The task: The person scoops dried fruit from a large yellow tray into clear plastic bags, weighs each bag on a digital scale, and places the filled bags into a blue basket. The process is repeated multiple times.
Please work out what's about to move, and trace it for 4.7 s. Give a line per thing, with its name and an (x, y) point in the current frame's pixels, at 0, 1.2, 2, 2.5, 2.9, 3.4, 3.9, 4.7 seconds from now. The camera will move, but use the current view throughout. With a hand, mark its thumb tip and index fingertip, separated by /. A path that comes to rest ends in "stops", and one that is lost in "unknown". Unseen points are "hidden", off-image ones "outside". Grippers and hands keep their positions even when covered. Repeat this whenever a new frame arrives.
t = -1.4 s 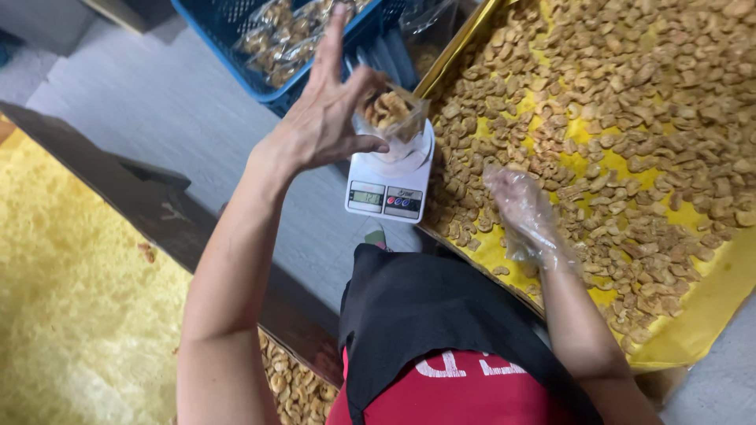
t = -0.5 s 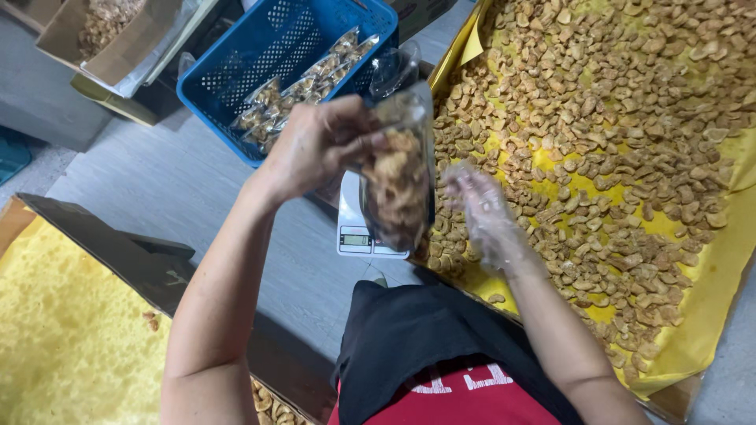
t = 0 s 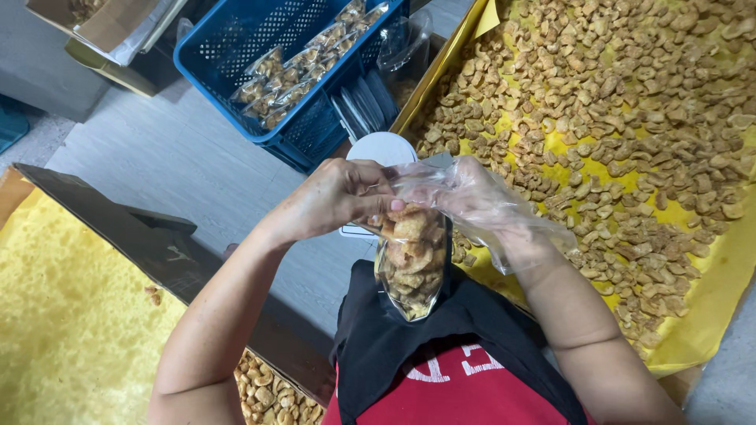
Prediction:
clear bag filled with dried fruit: (412, 246) (403, 261) (202, 69) (250, 78) (222, 75) (222, 75) (222, 75) hidden
empty silver-backed plastic pouch: hidden hidden hidden hidden hidden hidden (358, 182) (357, 406)
left hand: (399, 205)/(392, 202) (367, 203)/(360, 196) (248, 127)/(266, 94) (282, 114)/(289, 95) (296, 131)/(288, 122) (343, 210)/(338, 212) (354, 179)/(352, 187) (351, 386)/(354, 394)
right hand: (410, 200)/(405, 185) (427, 179)/(417, 168) (454, 149)/(449, 143) (451, 255)/(453, 254) (465, 295)/(458, 295) (423, 242)/(426, 230) (465, 210)/(461, 207) (299, 370)/(264, 356)

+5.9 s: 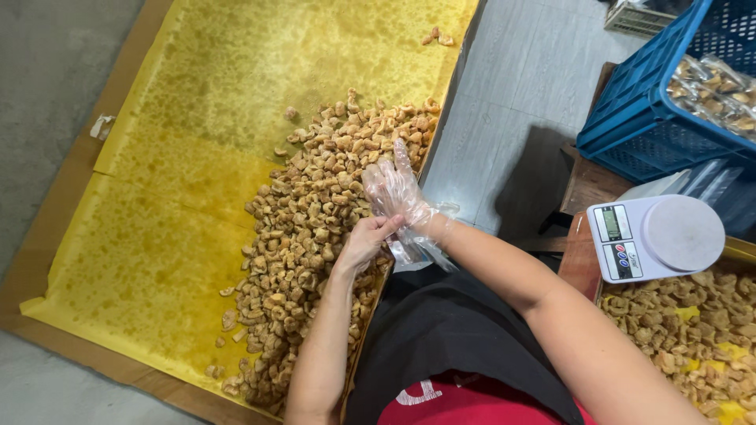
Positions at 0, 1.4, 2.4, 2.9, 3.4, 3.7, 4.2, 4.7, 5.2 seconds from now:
empty silver-backed plastic pouch: (398, 242) (351, 191) (356, 200) (364, 204) (365, 195) (366, 194) (365, 194) (362, 193) (367, 188)
left hand: (403, 217)/(403, 234) (362, 226)/(362, 224) (363, 216)/(361, 216) (368, 214)/(365, 200) (369, 217)/(363, 200) (370, 217)/(364, 199) (371, 217)/(364, 199) (363, 214)/(345, 190) (363, 209)/(351, 193)
right hand: (381, 193)/(380, 181) (359, 219)/(364, 220) (368, 208)/(359, 205) (374, 205)/(364, 205) (376, 201)/(364, 196) (373, 205)/(366, 197) (374, 206)/(365, 200) (366, 208)/(364, 196) (363, 205)/(358, 204)

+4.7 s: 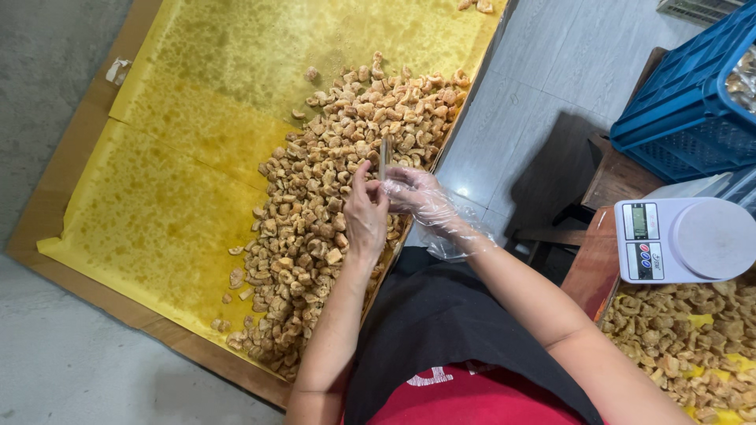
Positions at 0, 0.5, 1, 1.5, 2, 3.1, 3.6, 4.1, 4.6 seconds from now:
empty silver-backed plastic pouch: (384, 169) (390, 164) (389, 171) (386, 158) (377, 187) (384, 191) (387, 187) (382, 188) (389, 188)
left hand: (382, 190)/(367, 164) (382, 185)/(373, 167) (383, 192)/(385, 178) (374, 194)/(363, 168) (323, 202)/(311, 178) (318, 200)/(328, 198) (317, 205)/(330, 199) (307, 205)/(326, 195) (326, 200)/(324, 189)
right hand: (388, 184)/(385, 172) (384, 181)/(377, 180) (391, 184)/(388, 192) (387, 166)/(389, 181) (377, 199)/(372, 186) (427, 194)/(417, 196) (434, 185)/(421, 184) (441, 183)/(425, 180) (435, 186)/(424, 184)

